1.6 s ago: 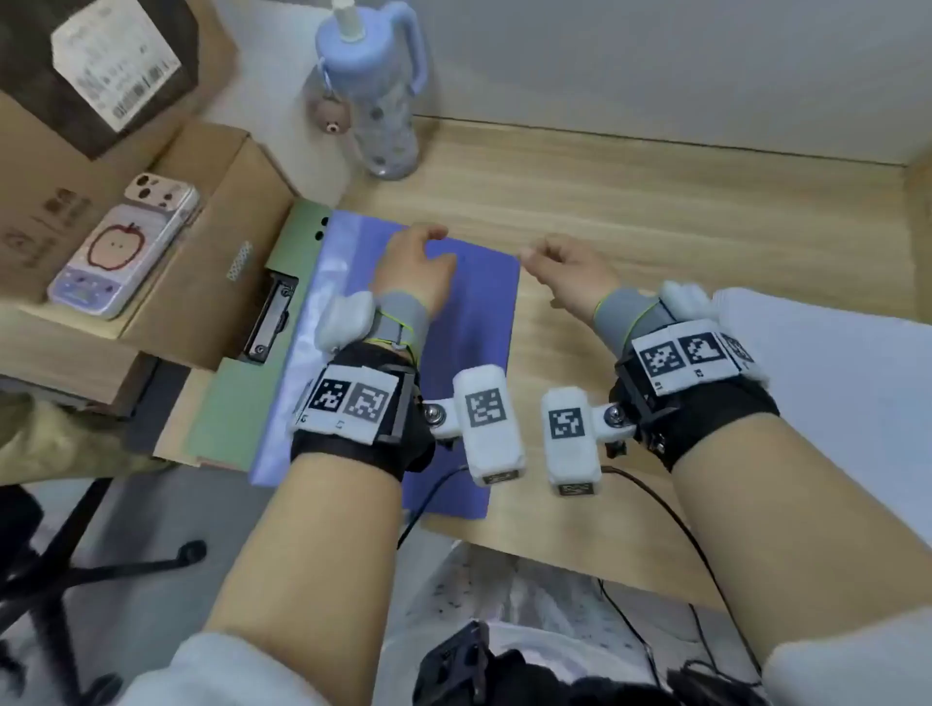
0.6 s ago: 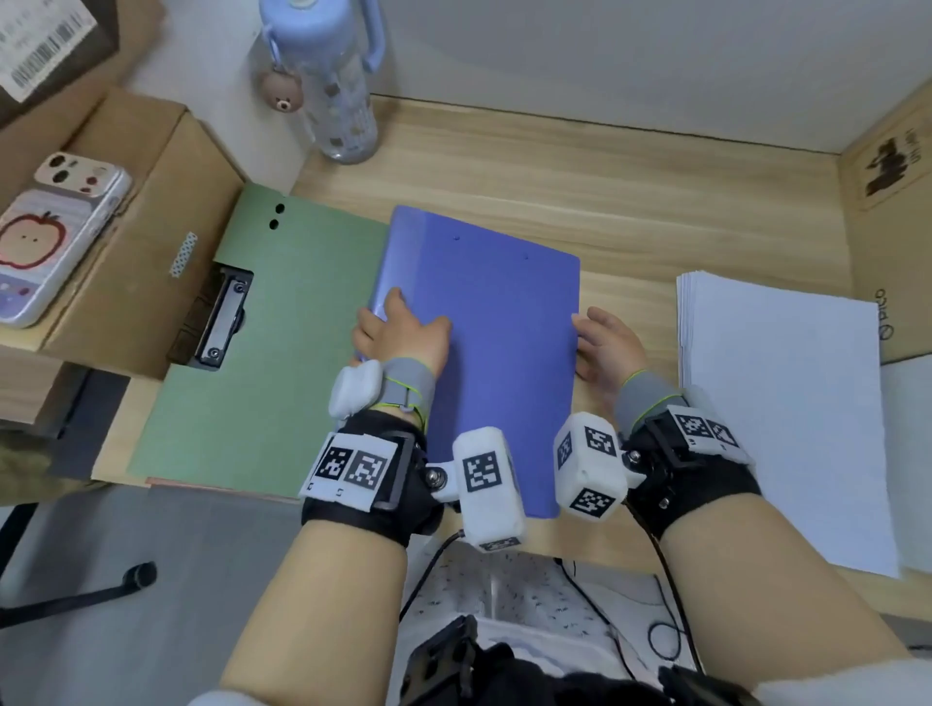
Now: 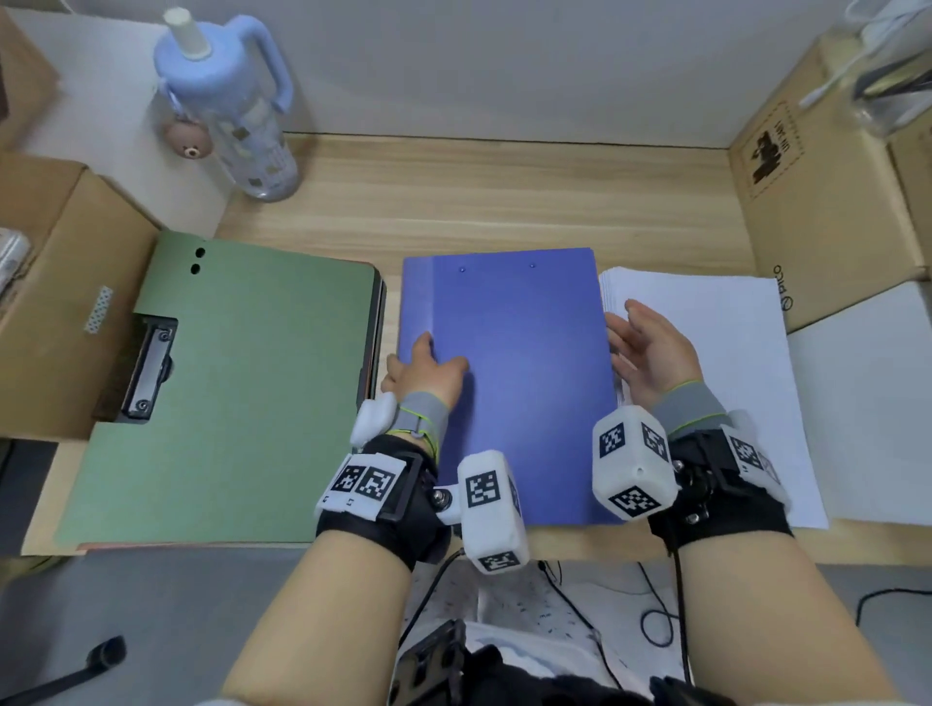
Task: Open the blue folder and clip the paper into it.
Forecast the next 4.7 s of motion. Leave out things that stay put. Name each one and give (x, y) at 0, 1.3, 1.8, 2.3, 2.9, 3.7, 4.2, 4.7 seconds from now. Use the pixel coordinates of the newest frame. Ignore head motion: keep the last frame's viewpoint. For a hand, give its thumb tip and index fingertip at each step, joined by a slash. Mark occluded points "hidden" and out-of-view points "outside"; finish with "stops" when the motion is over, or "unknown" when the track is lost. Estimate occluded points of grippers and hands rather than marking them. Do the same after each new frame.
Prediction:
blue folder: (510, 378) (480, 364) (380, 394) (392, 388) (406, 371) stops
sheaf of white paper: (714, 378) (714, 378) (714, 378) (714, 378) (714, 378) (713, 389) (719, 386) (731, 386)
left hand: (459, 363)/(424, 333) (469, 227)/(454, 189) (254, 246)/(298, 214) (209, 308)/(184, 253) (319, 299)/(311, 273) (617, 337)/(620, 363) (608, 333)/(617, 359) (607, 332)/(621, 358)
right hand: (627, 312)/(623, 303) (473, 230)/(439, 217) (482, 318)/(491, 289) (497, 371)/(498, 337) (503, 359)/(500, 337) (748, 379)/(781, 367) (731, 405)/(771, 387) (722, 411)/(767, 388)

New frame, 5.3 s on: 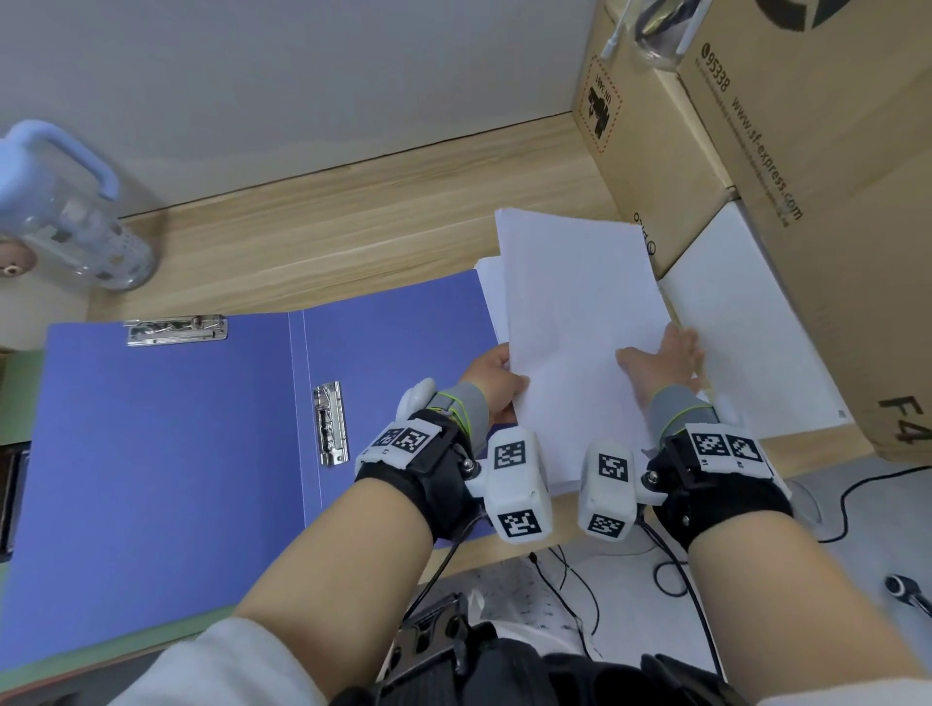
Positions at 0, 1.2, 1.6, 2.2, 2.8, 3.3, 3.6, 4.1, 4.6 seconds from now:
sheaf of white paper: (585, 342) (376, 271) (386, 279) (387, 277) (391, 307) (412, 399) (423, 399) (427, 402) (432, 401)
left hand: (521, 384)/(531, 354) (328, 345)/(304, 317) (342, 356)/(321, 328) (356, 361)/(339, 329) (348, 366)/(338, 339) (318, 452)/(306, 438) (332, 457)/(306, 447) (321, 444)/(297, 430) (290, 358)/(308, 372)
right hand: (624, 357)/(670, 325) (444, 290)/(451, 261) (456, 308)/(459, 278) (444, 324)/(446, 287) (444, 319)/(447, 304) (450, 400)/(456, 387) (461, 398)/(469, 381) (464, 402)/(473, 385) (471, 402)/(480, 384)

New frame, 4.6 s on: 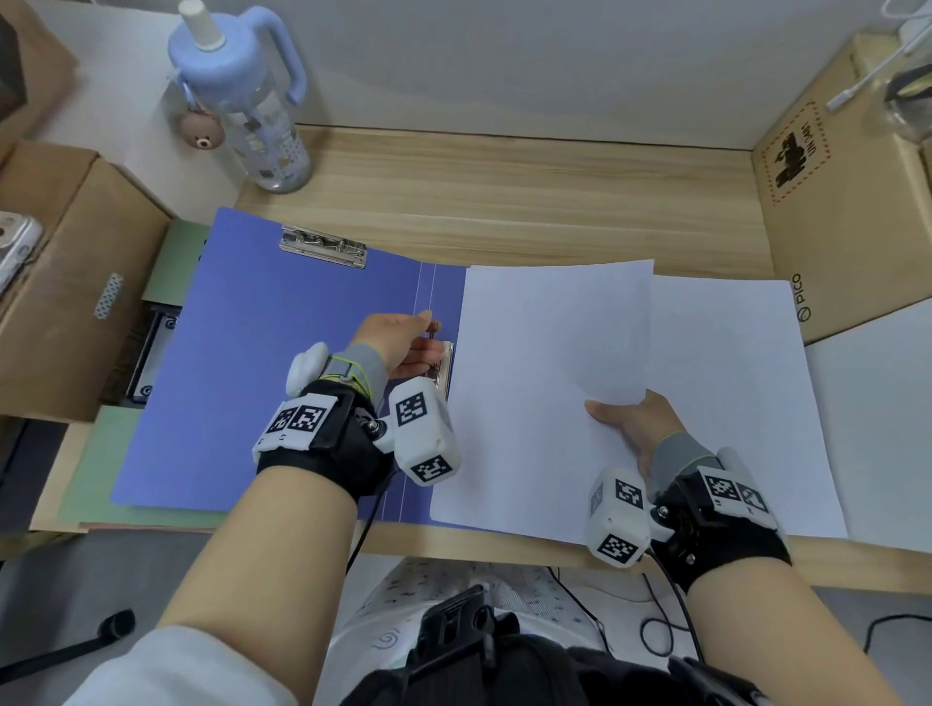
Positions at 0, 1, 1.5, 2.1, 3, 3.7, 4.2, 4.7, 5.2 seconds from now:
blue folder: (357, 328) (357, 328) (357, 328) (357, 328) (357, 328) (357, 328) (357, 328) (298, 415) (144, 418)
sheaf of white paper: (545, 393) (540, 387) (541, 386) (531, 387) (534, 388) (525, 393) (449, 378) stops
left hand: (429, 308)/(443, 327) (423, 300)/(442, 318) (422, 302)/(443, 320) (424, 307)/(442, 328) (433, 404)/(406, 392) (441, 412)/(414, 402) (362, 325)/(343, 312) (220, 322)/(187, 306) (162, 214)/(183, 216)
right hand: (581, 406)/(588, 392) (573, 399)/(581, 385) (575, 400)/(582, 384) (561, 397)/(571, 386) (557, 401)/(573, 393) (563, 393)/(579, 380) (507, 313)/(525, 270) (303, 339)/(317, 292) (240, 243)/(287, 193)

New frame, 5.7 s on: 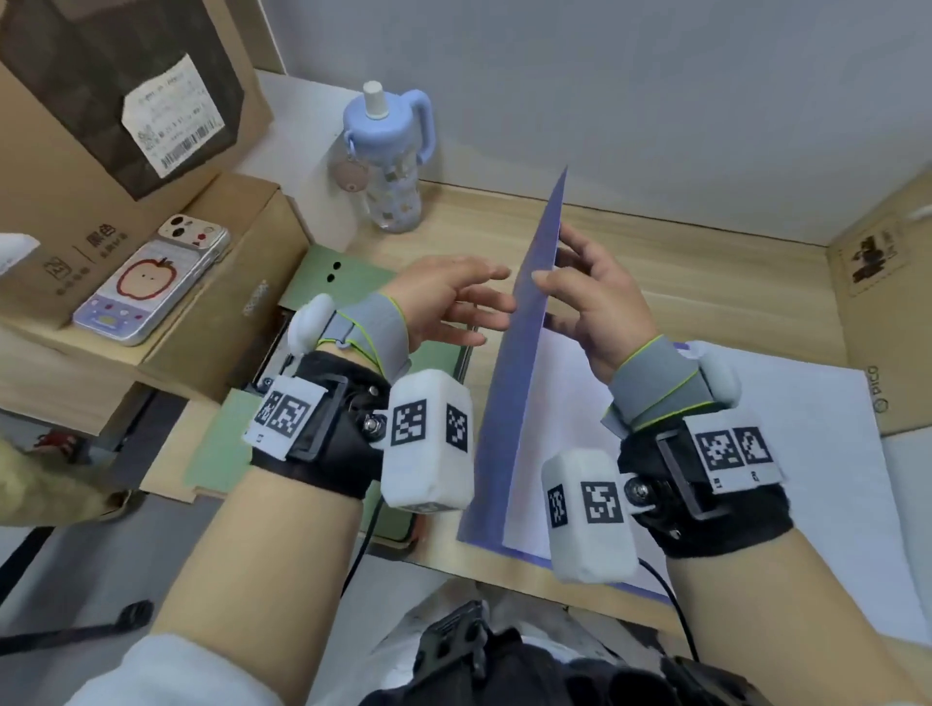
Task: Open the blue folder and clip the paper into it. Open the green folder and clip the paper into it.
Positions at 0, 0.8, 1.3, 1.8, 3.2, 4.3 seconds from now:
blue folder: (517, 386) (620, 436) (603, 434) (590, 281) (587, 258) (587, 258)
green folder with black interior: (349, 298) (349, 298) (349, 298) (349, 298) (349, 298) (379, 373)
left hand: (497, 265)/(510, 273) (523, 377)/(518, 377) (522, 361)/(521, 372) (482, 271)/(495, 276) (551, 277)/(565, 284) (317, 364)/(266, 337)
right hand: (528, 275)/(543, 226) (679, 437)/(672, 380) (653, 434)/(661, 396) (686, 354)/(751, 347) (664, 315)/(660, 316) (459, 405)/(457, 393)

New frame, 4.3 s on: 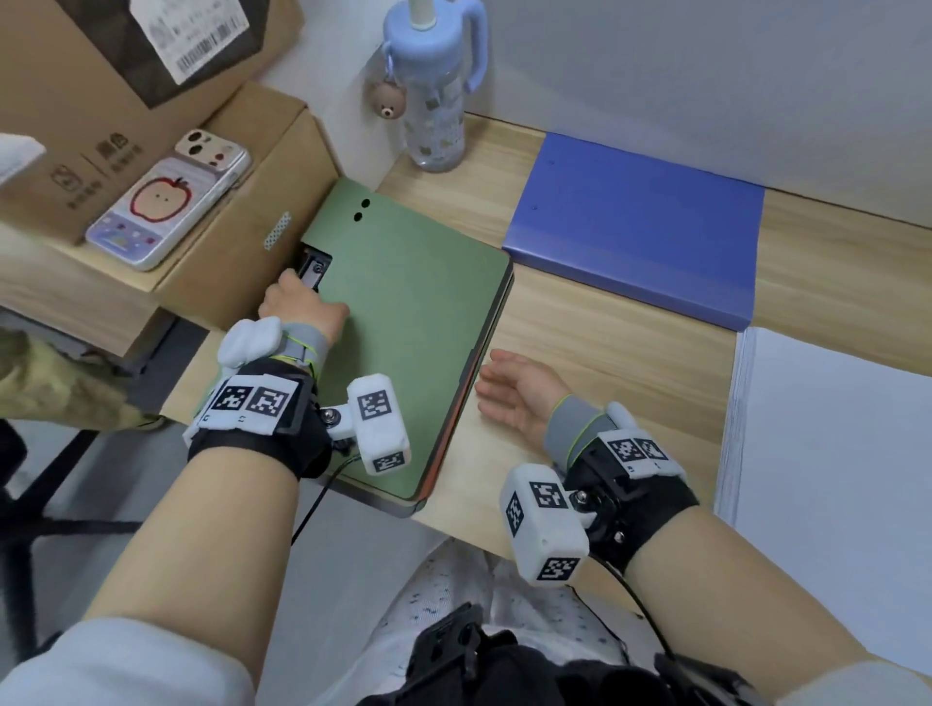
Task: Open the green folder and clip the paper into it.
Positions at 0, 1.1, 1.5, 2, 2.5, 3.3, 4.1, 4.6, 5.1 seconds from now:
green folder with black interior: (400, 328) (581, 388) (596, 419) (595, 421) (632, 408) (619, 373) (495, 395) stops
left hand: (338, 309)/(288, 275) (516, 340)/(503, 332) (539, 377)/(515, 372) (529, 381)/(510, 373) (577, 376)/(559, 370) (652, 253)/(632, 197) (353, 232)/(362, 207) (369, 272)/(334, 241) (567, 271)/(564, 269)
right hand: (483, 369)/(482, 356) (653, 402)/(682, 390) (671, 438)/(692, 418) (684, 424)/(693, 422) (739, 380)/(745, 383) (659, 272)/(648, 253) (541, 420)/(588, 344) (547, 424)/(590, 344) (588, 395)/(625, 340)

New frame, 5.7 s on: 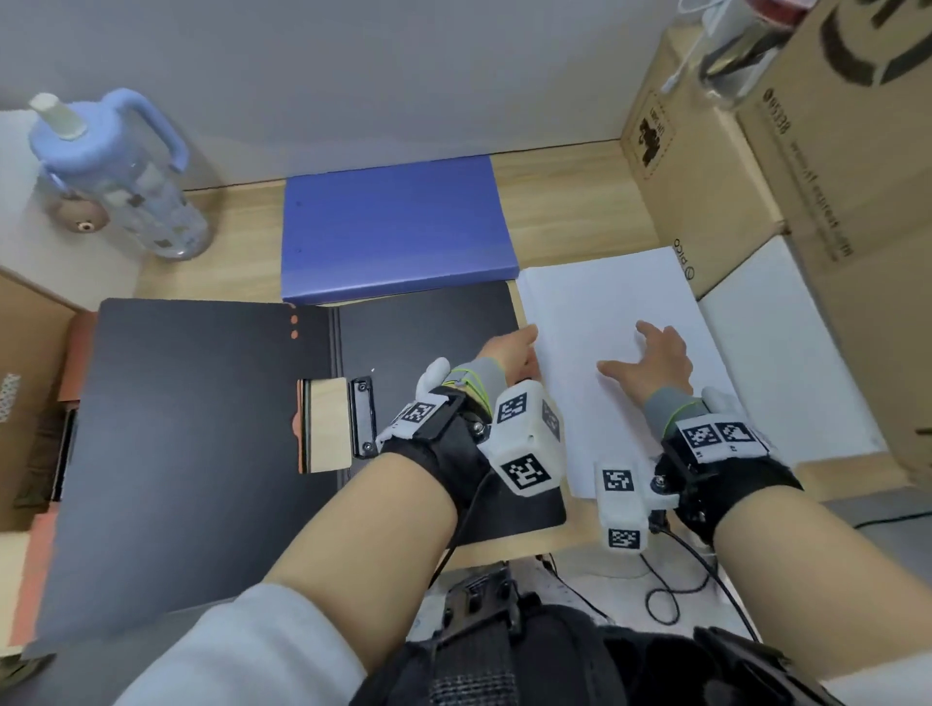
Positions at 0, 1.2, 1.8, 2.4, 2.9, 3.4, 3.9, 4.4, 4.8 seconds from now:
sheaf of white paper: (619, 364) (624, 357) (620, 349) (460, 264) (450, 262) (450, 252) (456, 266) (459, 273) (456, 312)
left hand: (543, 330)/(552, 347) (571, 326)/(569, 334) (554, 373)/(569, 340) (364, 312)/(372, 280) (393, 323)/(381, 293) (384, 294)/(369, 268) (396, 325)/(380, 299) (396, 344)/(392, 318) (405, 353)/(402, 341)
right hand: (602, 361)/(640, 322) (641, 382)/(686, 349) (640, 358)/(690, 332) (526, 279)/(528, 261) (507, 299)/(512, 269) (508, 285)/(516, 258) (510, 306)/(510, 284) (512, 314)/(510, 298) (516, 326)/(512, 314)

